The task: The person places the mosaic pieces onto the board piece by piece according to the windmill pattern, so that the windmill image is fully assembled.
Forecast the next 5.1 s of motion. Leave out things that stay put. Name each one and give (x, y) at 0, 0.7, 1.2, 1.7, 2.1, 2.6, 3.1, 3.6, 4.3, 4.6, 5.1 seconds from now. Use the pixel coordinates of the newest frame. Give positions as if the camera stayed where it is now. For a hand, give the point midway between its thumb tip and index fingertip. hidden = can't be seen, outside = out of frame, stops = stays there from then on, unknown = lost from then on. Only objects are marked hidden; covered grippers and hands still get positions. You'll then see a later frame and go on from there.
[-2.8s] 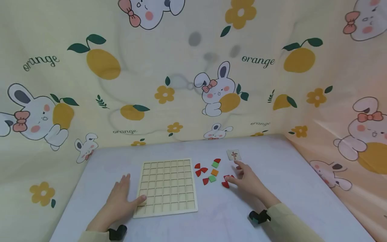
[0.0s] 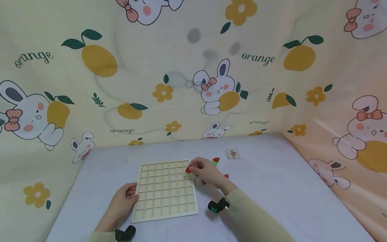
red quarter-circle mosaic piece: (188, 170) (169, 172) (165, 173) stops
right hand: (193, 168) (174, 169) (170, 169) (168, 172) (169, 171) (180, 168) (209, 169) (226, 170) (229, 174) (229, 176) (229, 177)

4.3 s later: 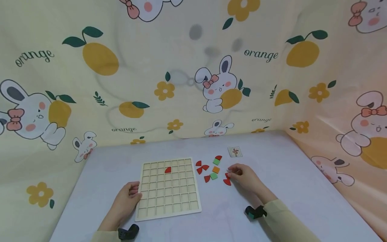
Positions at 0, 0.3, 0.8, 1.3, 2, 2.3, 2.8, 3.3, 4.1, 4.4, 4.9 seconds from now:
red quarter-circle mosaic piece: (227, 175) (228, 175) (229, 176) (230, 175) (221, 172) (211, 170) (186, 171) (171, 173) (167, 175) stops
right hand: (231, 172) (231, 174) (231, 175) (231, 175) (226, 172) (216, 171) (191, 170) (174, 172) (172, 176) stops

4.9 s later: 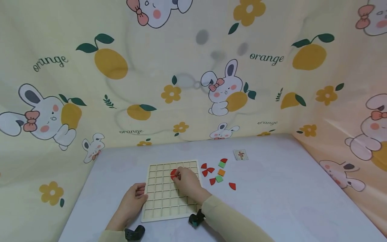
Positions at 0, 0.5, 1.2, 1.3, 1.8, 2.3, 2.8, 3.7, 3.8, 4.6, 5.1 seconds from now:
red quarter-circle mosaic piece: (232, 186) (232, 186) (232, 186) (232, 186) (232, 186) (232, 186) (232, 186) (232, 184) (232, 184) (228, 178) (207, 173)
right hand: (178, 178) (199, 171) (226, 174) (228, 174) (235, 179) (235, 182) (235, 182) (234, 185) (235, 185) (229, 180) (210, 171)

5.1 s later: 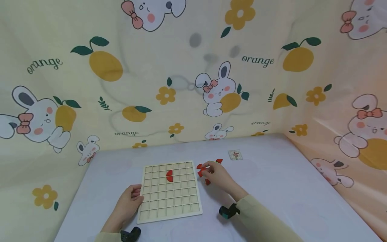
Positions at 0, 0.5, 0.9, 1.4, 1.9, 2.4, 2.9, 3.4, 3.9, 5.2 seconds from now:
red quarter-circle mosaic piece: (202, 173) (182, 175) (177, 177) stops
right hand: (205, 171) (185, 173) (180, 175) (180, 177) (179, 178) (180, 178) (188, 177) (206, 176) (213, 177) (210, 182)

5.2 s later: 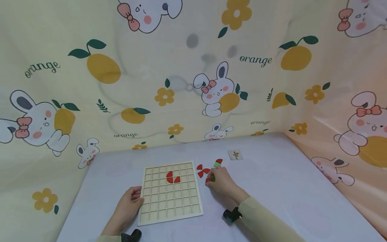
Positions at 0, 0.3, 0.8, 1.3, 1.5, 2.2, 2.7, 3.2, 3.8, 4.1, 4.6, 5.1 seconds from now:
red quarter-circle mosaic piece: (207, 181) (206, 181) (204, 182) (201, 179) (198, 178) (183, 178) stops
right hand: (210, 182) (209, 183) (206, 184) (203, 180) (202, 177) (186, 176) (185, 178) (184, 179) (185, 178) (185, 179) (187, 177) (206, 169)

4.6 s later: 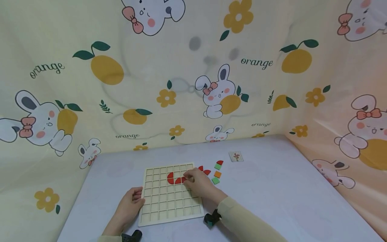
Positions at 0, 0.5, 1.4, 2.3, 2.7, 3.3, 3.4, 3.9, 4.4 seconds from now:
red quarter-circle mosaic piece: (207, 172) (207, 172) (207, 171) (207, 172) (206, 171) (193, 175) (188, 176) (166, 187) (163, 186)
right hand: (187, 179) (206, 171) (210, 172) (210, 173) (208, 172) (197, 172) (191, 174) (169, 185) (165, 187)

